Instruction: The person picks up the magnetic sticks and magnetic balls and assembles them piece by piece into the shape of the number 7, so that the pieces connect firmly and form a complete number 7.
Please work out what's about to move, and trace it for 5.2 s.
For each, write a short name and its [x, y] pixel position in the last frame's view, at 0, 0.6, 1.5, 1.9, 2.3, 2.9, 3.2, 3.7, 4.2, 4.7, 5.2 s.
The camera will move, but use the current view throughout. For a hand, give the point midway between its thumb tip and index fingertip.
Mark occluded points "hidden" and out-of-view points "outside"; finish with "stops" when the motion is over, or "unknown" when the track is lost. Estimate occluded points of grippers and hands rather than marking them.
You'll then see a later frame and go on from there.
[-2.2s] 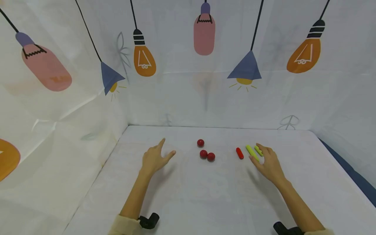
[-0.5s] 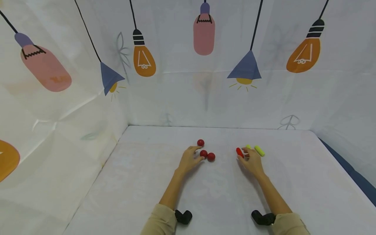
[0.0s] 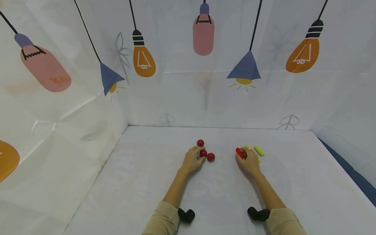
red magnetic ball: [203, 153] [202, 154] [198, 159] [199, 163] [200, 165] stops
red magnetic stick: [240, 153] [240, 153] [239, 154] [239, 154] [238, 156] [235, 159] [233, 161] [228, 164] [223, 165] [220, 165] [218, 165]
left hand: [205, 154] [205, 155] [201, 161] [202, 164] [203, 166] stops
right hand: [241, 153] [241, 154] [241, 155] [241, 155] [240, 157] [237, 161] [235, 163] [230, 166] [225, 167] [221, 167] [219, 168]

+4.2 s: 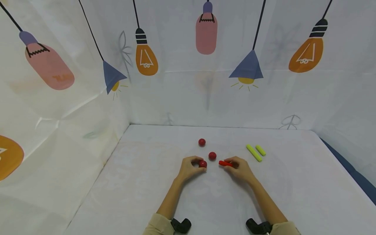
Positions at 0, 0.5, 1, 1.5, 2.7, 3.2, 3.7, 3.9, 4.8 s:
red magnetic stick: [225, 164] [221, 164] [219, 164] [219, 165] [217, 165] [216, 165] stops
right hand: [227, 166] [222, 166] [220, 167] [219, 167] [217, 167] [216, 168] stops

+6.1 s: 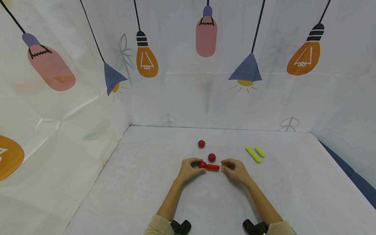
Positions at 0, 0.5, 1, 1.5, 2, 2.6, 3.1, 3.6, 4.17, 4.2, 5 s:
red magnetic ball: [211, 157] [211, 157] [211, 157] [211, 157] [211, 157] [210, 157] [211, 157] [215, 158] [220, 159] [220, 160] [223, 163]
right hand: [223, 167] [223, 164] [222, 159] [218, 156] [214, 156] [210, 158] [211, 158] [216, 158] [220, 160] [220, 160] [223, 164]

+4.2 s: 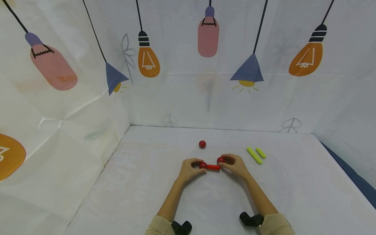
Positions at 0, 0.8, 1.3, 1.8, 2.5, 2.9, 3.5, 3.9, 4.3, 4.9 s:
right hand: [222, 161] [224, 165] [226, 167] [224, 168] [225, 168] [227, 168] [240, 165] [253, 163] [262, 162] [263, 163]

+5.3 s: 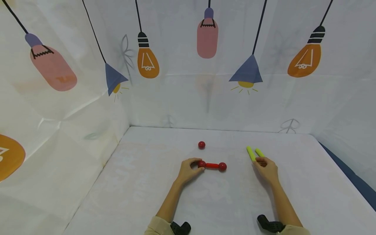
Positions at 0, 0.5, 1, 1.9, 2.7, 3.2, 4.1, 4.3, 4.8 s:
long yellow magnetic stick: [251, 155] [250, 154] [250, 154] [250, 154] [246, 159] [243, 164] [237, 170] [234, 172] [227, 177]
right hand: [258, 162] [257, 156] [254, 155] [254, 153] [248, 159] [246, 163] [240, 169] [237, 171] [230, 175]

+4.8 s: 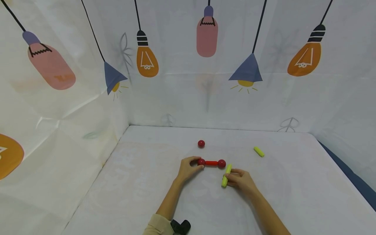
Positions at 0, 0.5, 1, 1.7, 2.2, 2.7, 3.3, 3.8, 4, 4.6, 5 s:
long yellow magnetic stick: [227, 176] [220, 178] [219, 178] stops
left hand: [203, 163] [203, 163] [203, 163] [204, 163] [204, 163] [198, 162] [216, 173] [219, 175] stops
right hand: [229, 174] [223, 176] [221, 176] [220, 176] [220, 176] [220, 176] [220, 175] [221, 176] [222, 176] stops

